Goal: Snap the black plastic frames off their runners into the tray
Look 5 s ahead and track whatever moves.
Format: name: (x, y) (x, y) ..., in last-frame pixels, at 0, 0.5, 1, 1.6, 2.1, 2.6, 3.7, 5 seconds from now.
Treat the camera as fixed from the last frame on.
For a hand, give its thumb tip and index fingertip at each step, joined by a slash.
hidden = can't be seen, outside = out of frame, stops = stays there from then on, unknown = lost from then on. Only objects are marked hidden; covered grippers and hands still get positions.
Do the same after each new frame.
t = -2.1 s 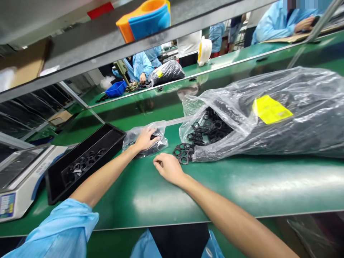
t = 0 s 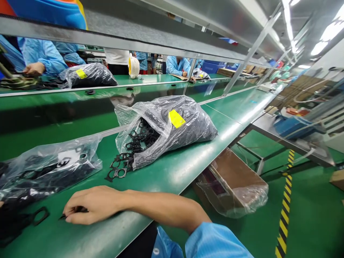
small black plastic frame: (74, 211) (80, 183) (79, 177) (79, 182) (85, 178) (83, 175) (83, 175) (80, 178)
right hand: (65, 224)/(72, 220) (67, 184)/(82, 184) (67, 174)/(79, 175) (68, 178)/(74, 179) (67, 182)/(78, 174) (68, 178)/(83, 175) (62, 180)/(77, 176) (67, 181)/(74, 182)

